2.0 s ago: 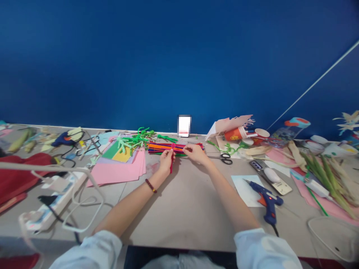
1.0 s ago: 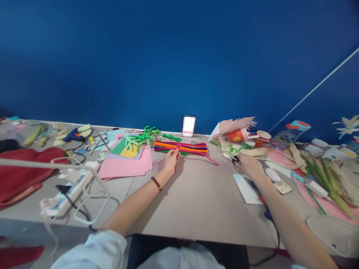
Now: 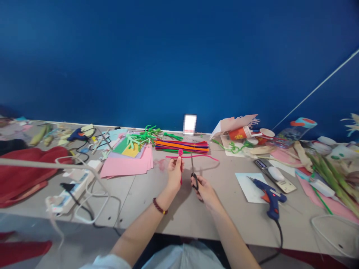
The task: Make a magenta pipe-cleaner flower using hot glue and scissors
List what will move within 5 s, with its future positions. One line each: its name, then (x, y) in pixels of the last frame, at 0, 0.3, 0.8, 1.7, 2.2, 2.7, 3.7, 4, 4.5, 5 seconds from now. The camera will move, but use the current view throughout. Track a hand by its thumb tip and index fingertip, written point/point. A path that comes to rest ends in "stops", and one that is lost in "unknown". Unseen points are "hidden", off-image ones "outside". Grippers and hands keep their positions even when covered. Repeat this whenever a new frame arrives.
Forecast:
magenta pipe-cleaner flower: (181, 158) (181, 157) (181, 158) (182, 158) (183, 159) (183, 159) (187, 161) (187, 162) (184, 161) (184, 161)
black-handled scissors: (194, 176) (194, 176) (194, 177) (197, 178) (197, 178) (197, 179) (201, 178) (204, 177) (206, 178) (211, 178)
left hand: (180, 156)/(180, 163) (181, 157)/(181, 163) (181, 157)/(181, 164) (182, 158)/(182, 164) (183, 159)/(182, 165) (184, 159)/(183, 166) (187, 161)/(186, 167) (188, 161)/(186, 167) (185, 159)/(184, 165) (185, 159)/(183, 165)
right hand: (190, 177)/(192, 180) (191, 177)/(193, 182) (190, 179)/(191, 184) (192, 177)/(195, 185) (192, 179)/(196, 189) (191, 180)/(196, 191) (196, 178)/(199, 189) (199, 177)/(203, 190) (199, 178)/(204, 187) (204, 180)/(206, 181)

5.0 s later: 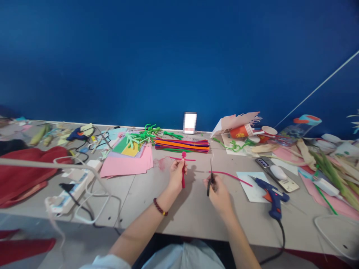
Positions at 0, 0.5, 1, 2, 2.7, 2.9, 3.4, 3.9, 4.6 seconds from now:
magenta pipe-cleaner flower: (184, 160) (185, 160) (188, 161) (193, 164) (189, 162) stops
black-handled scissors: (212, 177) (206, 179) (198, 189) stops
left hand: (185, 158)/(183, 164) (187, 159)/(185, 164) (189, 160)/(187, 166) (194, 164)/(193, 168) (190, 162)/(187, 166) (191, 163)/(189, 166) stops
right hand: (205, 180)/(207, 180) (207, 184)/(211, 185) (204, 192)/(204, 190) (199, 168)/(197, 166) (200, 166)/(199, 167) (201, 165)/(199, 167) (202, 165)/(200, 167) (204, 166)/(201, 163) (271, 208)/(282, 213)

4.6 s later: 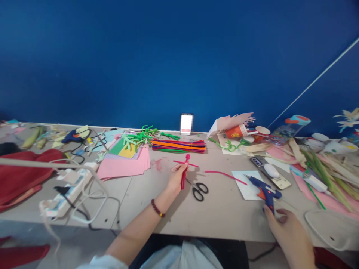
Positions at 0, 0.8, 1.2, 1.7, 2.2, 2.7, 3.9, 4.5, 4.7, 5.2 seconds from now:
blue hot glue gun: (266, 192) (276, 194) (233, 173) (212, 173) (210, 174) (209, 174) (208, 174) (214, 175) (227, 180) (278, 192)
right hand: (265, 205)/(276, 211) (267, 199)/(264, 199) (228, 181)/(227, 186) (208, 179)/(204, 186) (205, 179)/(204, 191) (205, 179)/(206, 195) (204, 180)/(207, 194) (211, 179)/(208, 186) (230, 182)/(219, 186) (272, 202)/(269, 197)

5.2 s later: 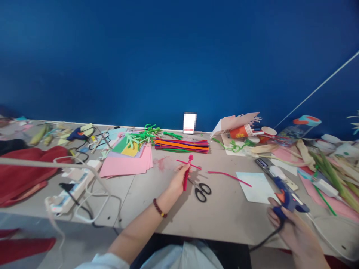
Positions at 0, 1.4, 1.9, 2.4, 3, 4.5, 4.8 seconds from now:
magenta pipe-cleaner flower: (189, 164) (189, 163) (189, 164) (193, 164) (194, 164) (200, 170) (200, 170)
blue hot glue gun: (285, 196) (279, 192) (277, 194) stops
left hand: (191, 165)/(189, 167) (191, 164)/(188, 167) (192, 164)/(189, 167) (194, 166)/(192, 168) (195, 167)/(193, 166) (201, 173)/(199, 173) (202, 173)/(200, 173)
right hand: (278, 205)/(275, 200) (276, 201)/(283, 197) (219, 178)/(218, 171) (200, 168)/(197, 169) (202, 167)/(200, 167) stops

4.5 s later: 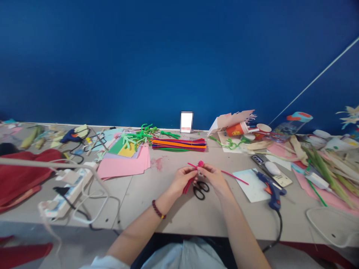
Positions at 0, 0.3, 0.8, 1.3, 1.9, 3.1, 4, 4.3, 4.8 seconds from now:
magenta pipe-cleaner flower: (198, 168) (198, 168) (197, 168) (197, 168) (194, 167) (189, 165) (187, 163) (192, 163) (198, 169)
left hand: (199, 171)/(197, 171) (199, 171)/(198, 171) (198, 169)/(197, 171) (198, 169)/(197, 170) (194, 166)/(195, 170) (190, 163)/(190, 167) (189, 162)/(188, 166) (194, 166)/(193, 166) (198, 173)/(200, 167)
right hand: (198, 168)/(198, 168) (198, 167)/(198, 168) (198, 166)/(197, 169) (198, 167)/(197, 166) (194, 169)/(194, 167) (214, 161)/(212, 170) (255, 160)/(246, 165) (232, 158)/(231, 157) (203, 170)/(202, 166)

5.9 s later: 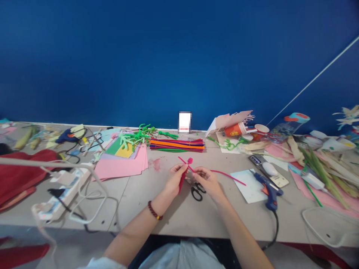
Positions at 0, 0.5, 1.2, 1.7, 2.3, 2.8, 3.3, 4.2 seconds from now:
magenta pipe-cleaner flower: (187, 164) (187, 165) (189, 166) (188, 166) (194, 168) (197, 170) (198, 168) (206, 166)
left hand: (190, 165)/(187, 167) (189, 165)/(186, 168) (190, 166)/(187, 169) (190, 166)/(187, 169) (193, 169)/(191, 171) (196, 171)/(194, 172) (198, 172)/(196, 170) (184, 165)/(184, 168)
right hand: (194, 173)/(194, 172) (203, 166)/(198, 167) (196, 171)/(197, 172) (196, 171)/(196, 172) (196, 172)/(196, 168) (196, 172)/(196, 170) (199, 169)/(198, 167) (209, 166)/(212, 165)

